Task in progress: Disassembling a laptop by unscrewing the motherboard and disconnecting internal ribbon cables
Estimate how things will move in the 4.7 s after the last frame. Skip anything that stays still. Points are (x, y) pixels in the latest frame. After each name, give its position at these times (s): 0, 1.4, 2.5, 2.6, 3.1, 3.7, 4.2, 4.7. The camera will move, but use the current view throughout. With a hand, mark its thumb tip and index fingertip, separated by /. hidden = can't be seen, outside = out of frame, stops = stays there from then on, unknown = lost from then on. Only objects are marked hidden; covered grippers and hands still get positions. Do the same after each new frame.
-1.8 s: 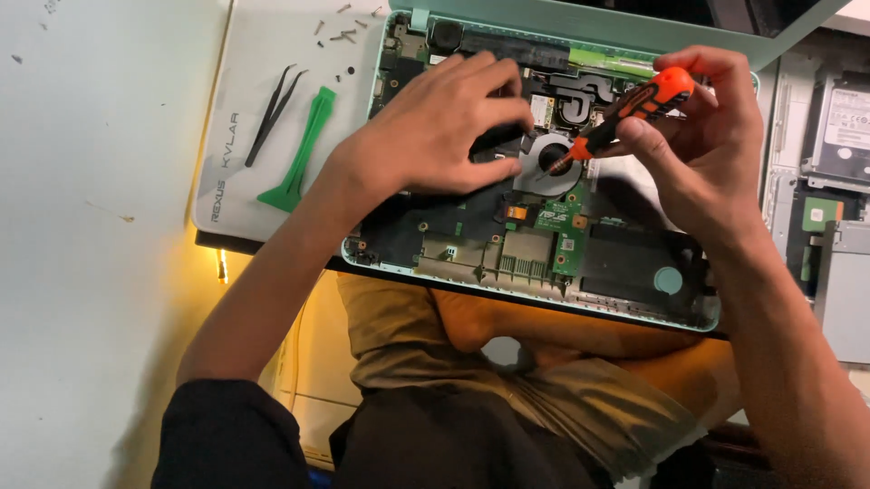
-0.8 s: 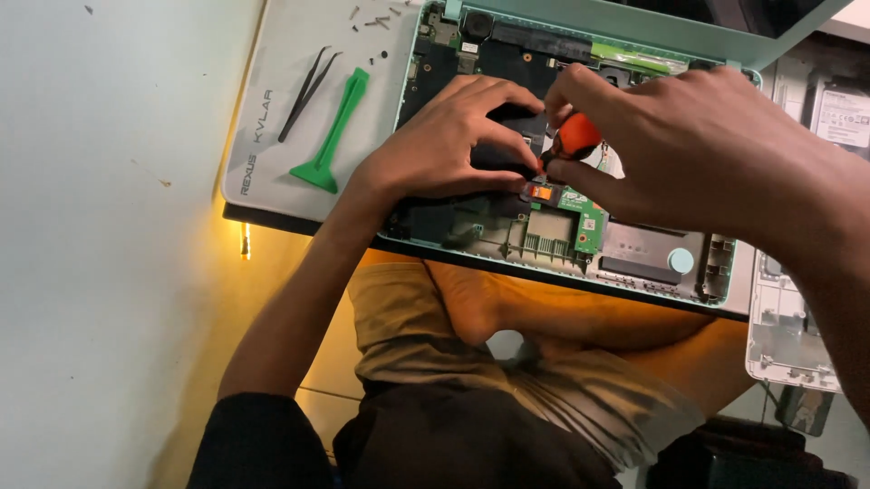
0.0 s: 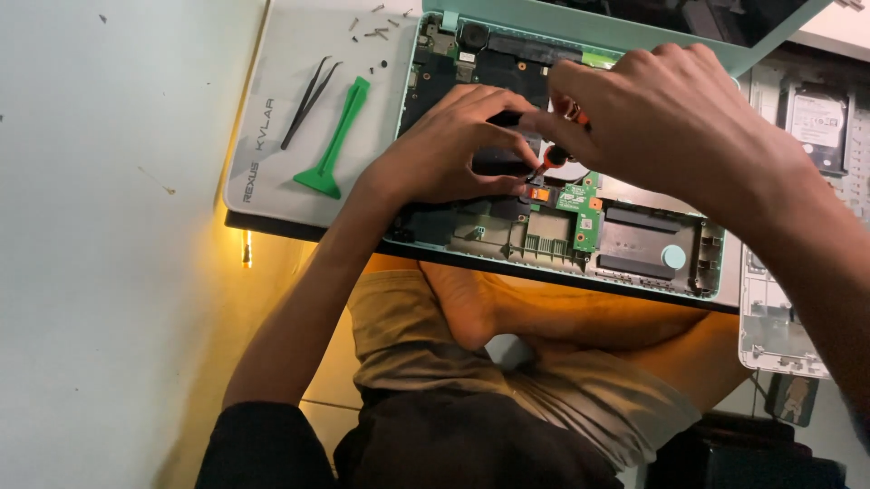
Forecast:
orange and black screwdriver: (564, 133) (563, 125) (615, 81) (618, 75) (619, 92) (639, 94) (644, 100) (599, 165)
tiny dark screw: hidden (541, 174) (526, 117) (492, 87) (424, 73) (365, 60) stops
left hand: (526, 189)/(535, 168) (526, 202)/(518, 162) (525, 125)/(517, 128) (486, 96)/(484, 95) (355, 57)/(354, 54) (512, 211)/(532, 146) (506, 206)/(520, 176) (513, 215)/(521, 191)
right hand: (531, 134)/(569, 100) (541, 155)/(561, 113) (612, 76)/(622, 63) (628, 65)/(636, 58) (638, 80)/(643, 78) (661, 78)/(663, 81) (663, 88)/(665, 86) (594, 158)/(597, 153)

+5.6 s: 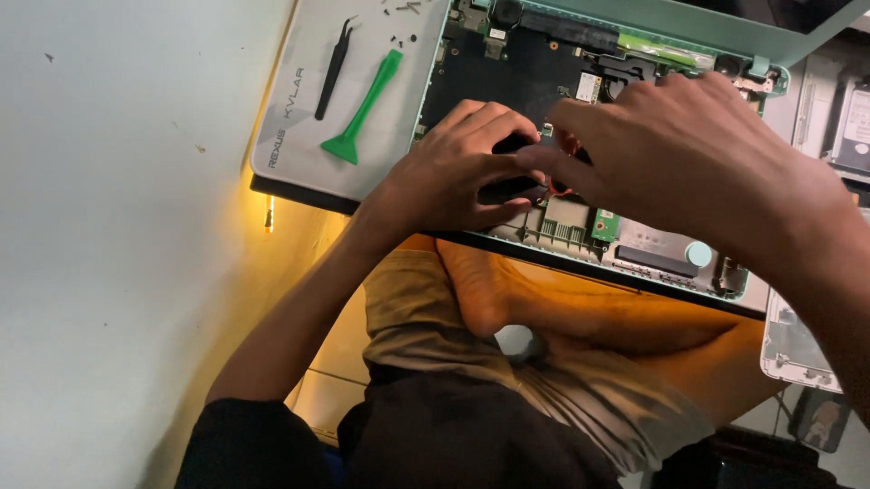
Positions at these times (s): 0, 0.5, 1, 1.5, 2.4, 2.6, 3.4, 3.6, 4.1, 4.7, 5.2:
orange and black screwdriver: (565, 160) (563, 165) (564, 157) (576, 151) (582, 153) (575, 156) (585, 155) (581, 151) (580, 156) (609, 106) (620, 89)
black curved tweezers: (333, 69) (333, 69) (333, 69) (333, 69) (333, 69) (333, 69) (333, 69) (333, 69) (333, 69) (333, 69) (344, 46)
tiny dark screw: (540, 202) hidden hidden hidden hidden hidden hidden hidden (548, 205) (519, 129) hidden
left hand: (534, 203)/(541, 173) (538, 208)/(540, 180) (527, 201)/(538, 179) (530, 196)/(543, 185) (534, 199)/(543, 185) (534, 201)/(541, 187) (535, 200)/(549, 190) (533, 199)/(542, 186) (538, 203)/(546, 186) (512, 140)/(502, 163) (401, 32)/(385, 35)
right hand: (538, 173)/(582, 158) (543, 191)/(551, 157) (529, 156)/(573, 152) (527, 184)/(577, 141) (545, 167)/(586, 142) (539, 195)/(562, 142) (550, 171)/(582, 144) (543, 173)/(580, 143) (556, 172)/(563, 140) (610, 105)/(613, 95) (618, 86)/(631, 77)

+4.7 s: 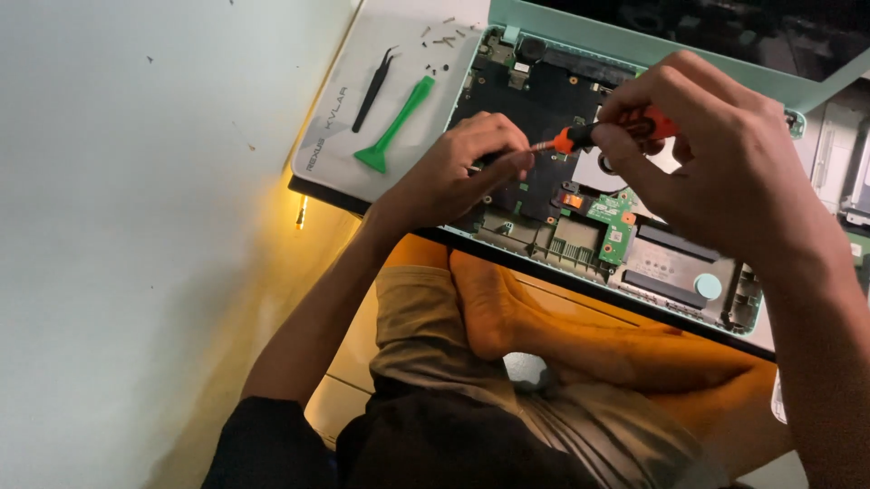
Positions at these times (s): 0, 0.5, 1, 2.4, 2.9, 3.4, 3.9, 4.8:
orange and black screwdriver: (608, 133) (625, 122) (607, 132) (538, 151) (489, 142) (527, 149) (512, 168) (482, 165)
black curved tweezers: (372, 90) (383, 71) (394, 52) (369, 83) stops
green plastic pry tool: (398, 122) (398, 122) (417, 95) (354, 96) stops
tiny dark screw: (527, 151) hidden hidden (420, 76) stops
left hand: (519, 160)/(512, 182) (433, 64)/(419, 67) (437, 111)/(420, 92) (433, 188)/(451, 179) (418, 199)/(432, 193) (448, 209)/(445, 188) (447, 210)/(446, 189) (489, 221)/(486, 177)
right hand: (609, 132)/(611, 124) (624, 120)/(636, 112) (607, 125)/(635, 96) (526, 160)/(528, 114) (474, 156)/(469, 97) (507, 155)/(508, 105) (493, 186)/(489, 143) (496, 178)/(501, 153)

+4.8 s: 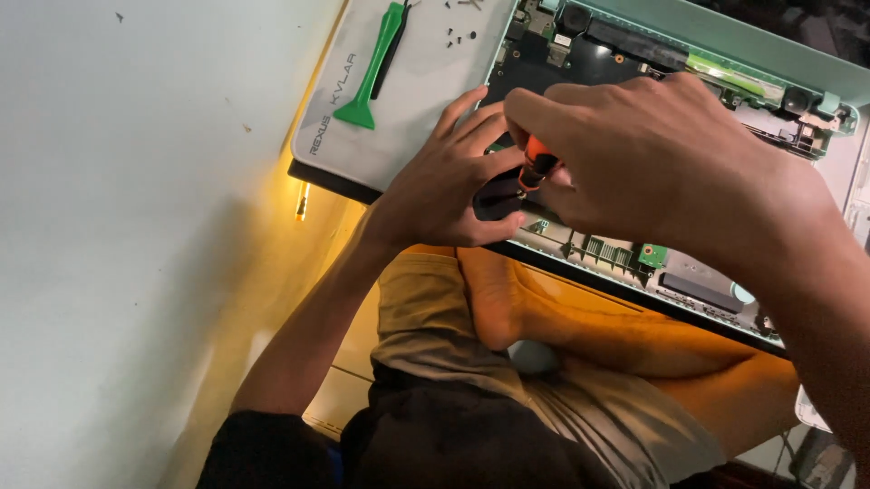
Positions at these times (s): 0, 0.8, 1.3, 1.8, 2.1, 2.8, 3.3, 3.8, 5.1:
orange and black screwdriver: (537, 162) (556, 153) (553, 148) (544, 156) (550, 158) (559, 149) (563, 146) (580, 153) (548, 152)
left hand: (528, 219)/(527, 170) (474, 217)/(480, 205) (519, 197)/(526, 171) (517, 199)/(521, 162) (517, 200)/(526, 162) (517, 198)/(527, 165) (517, 199)/(524, 167) (526, 205)/(533, 171) (526, 204)/(520, 167)
right hand: (554, 179)/(560, 148) (524, 153)/(571, 134) (516, 177)/(545, 134) (528, 174)/(520, 126) (546, 172)/(547, 143) (525, 159)/(570, 140) (543, 158)/(559, 131) (558, 157)/(580, 145) (523, 163)/(549, 143)

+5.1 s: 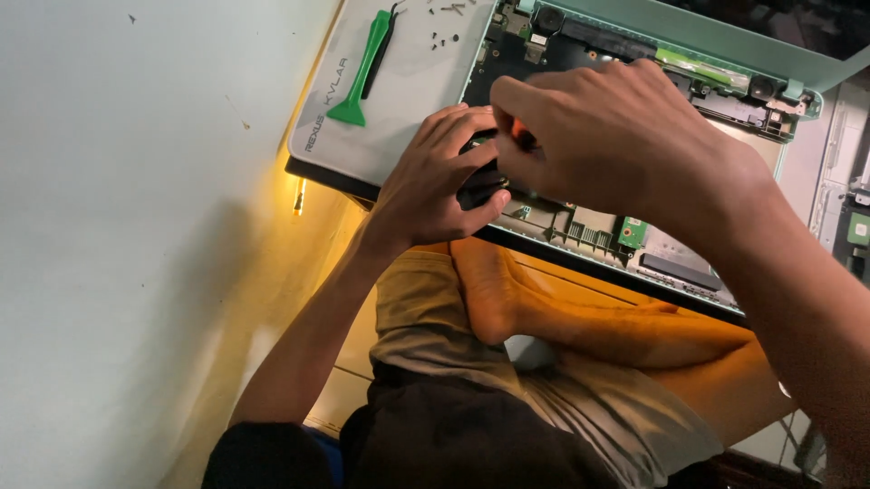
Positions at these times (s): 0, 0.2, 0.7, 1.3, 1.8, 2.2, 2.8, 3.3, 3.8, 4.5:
orange and black screwdriver: (519, 139) (524, 140) (522, 142) (533, 135) (557, 121) (650, 85) (667, 86) (657, 77) (572, 18) (508, 2)
tiny dark screw: (504, 183) (504, 182) hidden hidden (506, 159) (443, 51) hidden hidden hidden hidden
left hand: (507, 193)/(498, 158) (507, 192)/(502, 155) (508, 191)/(504, 157) (506, 193)/(504, 159) (504, 173)/(504, 169) (443, 59)/(450, 62) (440, 27)/(437, 12) (495, 51)/(482, 30) (507, 111)/(503, 36) (503, 112)/(496, 33)
right hand: (496, 149)/(522, 131) (494, 136)/(542, 137) (493, 165)/(521, 134) (499, 160)/(527, 128) (536, 123)/(563, 115) (657, 70)/(668, 71) (681, 69)/(688, 73) (662, 63)/(675, 63) (573, 3)/(585, 1) outside

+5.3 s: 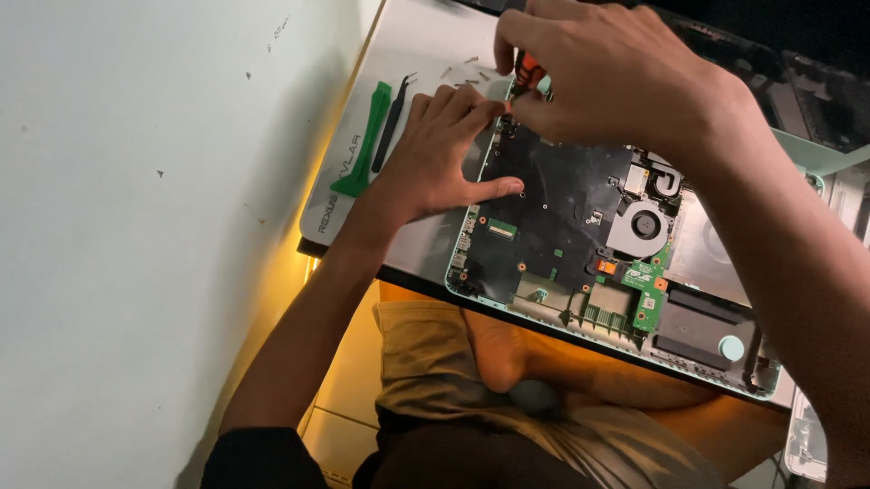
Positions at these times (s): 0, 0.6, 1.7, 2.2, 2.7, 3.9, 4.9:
orange and black screwdriver: (525, 76) (545, 82) (543, 90) (540, 81) (547, 81) (553, 79) (689, 122)
tiny dark screw: hidden hidden (516, 136) hidden hidden (525, 127) (454, 115)
left hand: (520, 191)/(509, 115) (495, 131)/(498, 113) (505, 143)/(511, 131) (506, 141)/(490, 120) (508, 139)/(498, 118) (506, 143)/(507, 120) (464, 112)/(441, 117)
right hand: (519, 106)/(516, 63) (522, 78)/(538, 70) (520, 68)/(560, 71) (512, 82)/(551, 67) (541, 93)/(542, 71) (548, 92)/(539, 75) (697, 113)/(705, 112)

